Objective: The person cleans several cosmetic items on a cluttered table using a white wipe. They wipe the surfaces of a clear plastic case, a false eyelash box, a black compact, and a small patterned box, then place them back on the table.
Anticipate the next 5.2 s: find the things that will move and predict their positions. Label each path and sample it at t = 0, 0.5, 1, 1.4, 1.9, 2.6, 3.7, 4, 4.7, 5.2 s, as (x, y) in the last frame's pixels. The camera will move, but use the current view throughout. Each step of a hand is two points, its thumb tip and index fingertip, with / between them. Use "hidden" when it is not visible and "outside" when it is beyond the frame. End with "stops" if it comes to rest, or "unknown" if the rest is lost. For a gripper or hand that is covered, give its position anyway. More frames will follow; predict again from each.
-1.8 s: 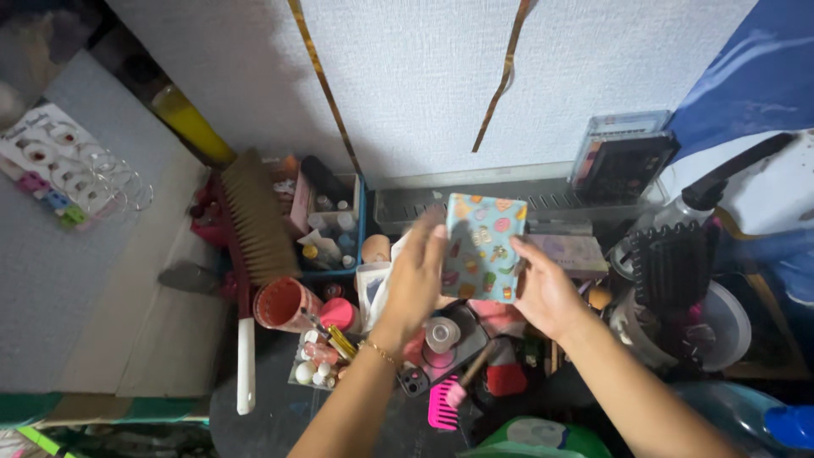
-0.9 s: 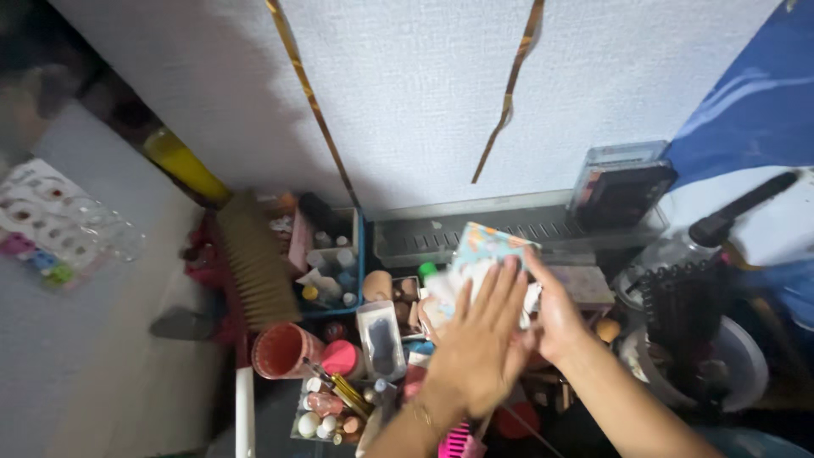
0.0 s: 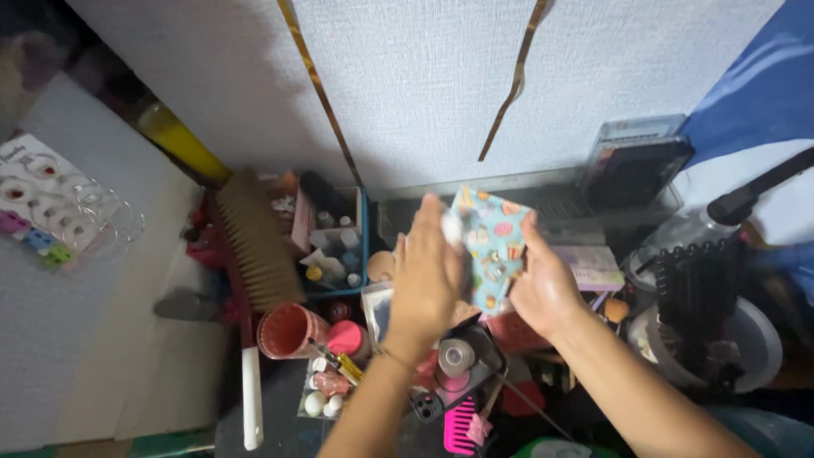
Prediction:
light blue patterned box: (490, 248) (499, 304) (504, 316) (499, 327) stops
white wipe: (452, 229) (463, 267) (463, 283) (605, 305) outside (676, 309) (379, 356) (379, 356) (456, 298) (474, 317)
clear bottle of blue liquid: (763, 435) (763, 435) (763, 435) (763, 435) (779, 433) (686, 372) (596, 344) (582, 348) (561, 334) (556, 334)
small blue bottle lid: hidden hidden outside outside hidden hidden hidden (388, 305) (439, 330) (439, 330)
left hand: (457, 254)/(436, 210) (467, 287)/(457, 272) (452, 286)/(446, 276) (584, 290)/(612, 253) outside (698, 300)/(632, 284) (379, 317)/(372, 276) (381, 285)/(376, 275) (451, 279)/(455, 275) (471, 293)/(481, 296)
right hand: (533, 220)/(495, 221) (565, 275)/(559, 251) (622, 348)/(600, 326) outside outside (669, 385)/(694, 317) (556, 340)/(580, 279) (534, 349)/(558, 283) (532, 356)/(541, 300) (548, 355)/(546, 303)

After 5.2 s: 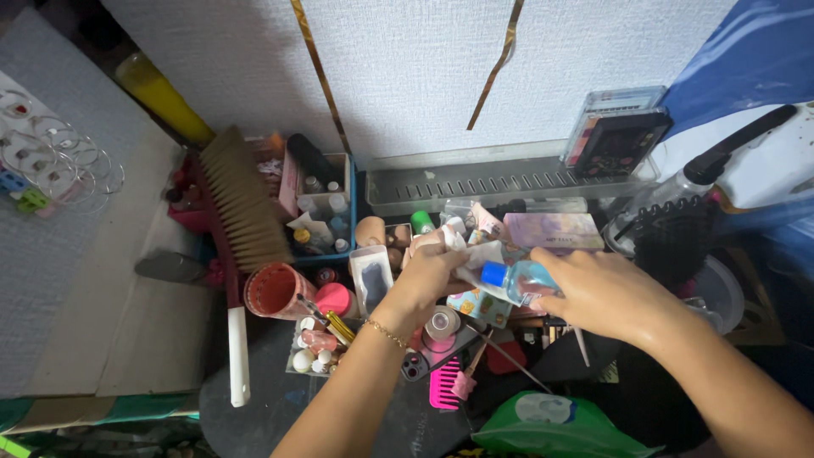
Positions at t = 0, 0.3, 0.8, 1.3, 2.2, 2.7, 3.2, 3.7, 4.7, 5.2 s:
light blue patterned box: (482, 298) (482, 298) (482, 298) (482, 298) (482, 298) (482, 298) (482, 298) (482, 298) (489, 293) (475, 227)
white wipe: (474, 258) (481, 257) (493, 265) (549, 314) (588, 318) (584, 283) (528, 250) (515, 247) (432, 244) (477, 189)
clear bottle of blue liquid: (547, 288) (553, 290) (567, 304) (592, 328) (621, 329) (697, 378) (725, 387) (717, 373) stops
left hand: (466, 251)/(474, 256) (469, 252)/(479, 257) (475, 253)/(477, 254) (499, 280)/(504, 282) (516, 276)/(529, 287) (490, 238)/(505, 248) (458, 228)/(472, 233) (452, 228)/(468, 232) (401, 240)/(423, 233) (508, 254)/(491, 210)
right hand: (539, 305)/(538, 259) (542, 308)/(546, 264) (553, 317)/(555, 267) (577, 347)/(574, 290) (601, 350)/(603, 300) (690, 388)/(676, 316) (742, 417)/(714, 350) (730, 308)/(721, 261) (490, 282)/(498, 241) (522, 222)/(516, 209)

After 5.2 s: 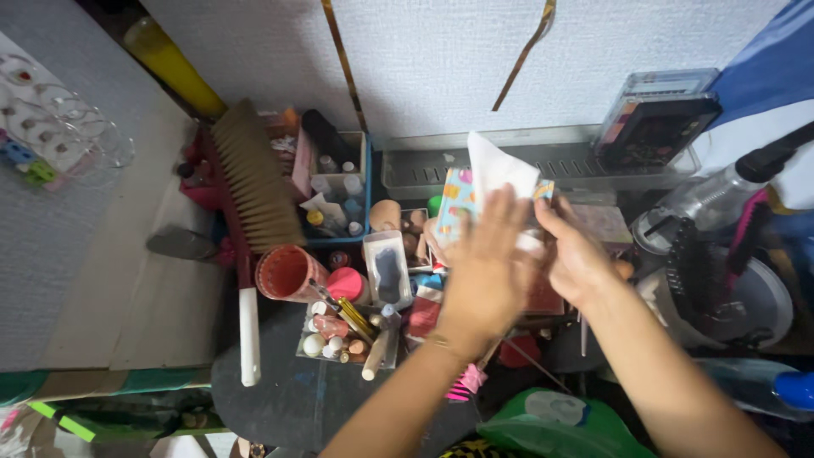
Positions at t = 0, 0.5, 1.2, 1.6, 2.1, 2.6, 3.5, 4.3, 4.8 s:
light blue patterned box: (490, 210) (484, 199) (500, 197) (480, 192) (510, 162) (501, 148) (447, 167) (487, 164) (441, 177)
white wipe: (500, 181) (508, 180) (469, 140) (483, 138) (461, 131) (472, 148) (478, 149) (429, 136) (488, 128)
left hand: (525, 245)/(509, 195) (514, 254)/(515, 189) (500, 219)/(506, 158) (506, 212)/(508, 148) (497, 210)/(493, 150) (483, 227)/(474, 160) (484, 240)/(486, 176) (467, 227)/(455, 156) (501, 230)/(507, 162)
right hand: (542, 207)/(535, 192) (541, 203)/(513, 193) (551, 184)/(511, 176) (542, 180)/(508, 172) (568, 152)/(524, 137) (561, 149)/(525, 137) (521, 143)/(496, 126) (533, 133)/(513, 121) (543, 142)/(498, 133)

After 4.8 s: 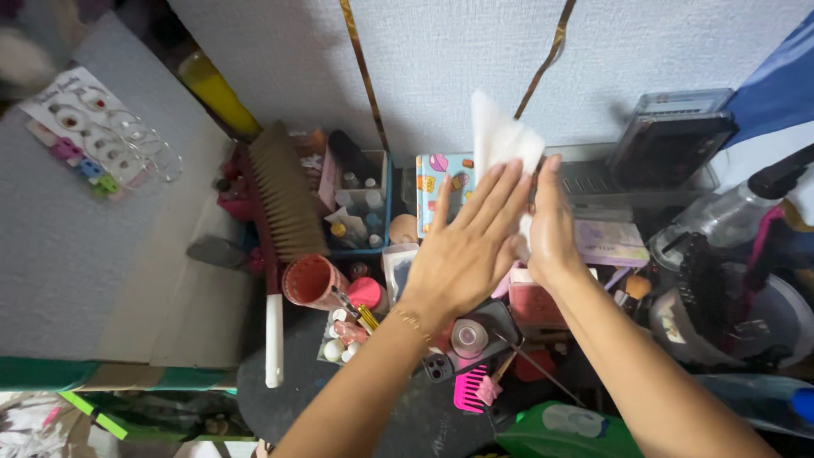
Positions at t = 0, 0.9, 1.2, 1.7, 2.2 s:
light blue patterned box: (460, 195) (450, 203) (453, 201) (470, 197) (513, 187)
white wipe: (505, 150) (479, 142) (475, 147) (509, 156) (452, 169)
left hand: (516, 246)/(523, 182) (499, 201)/(497, 143) (503, 230)/(506, 161) (514, 247)/(524, 181) (497, 251)/(487, 191)
right hand: (559, 164)/(517, 155) (544, 175)/(533, 161) (538, 179)/(531, 170) (552, 168)/(530, 156) (574, 163)/(562, 148)

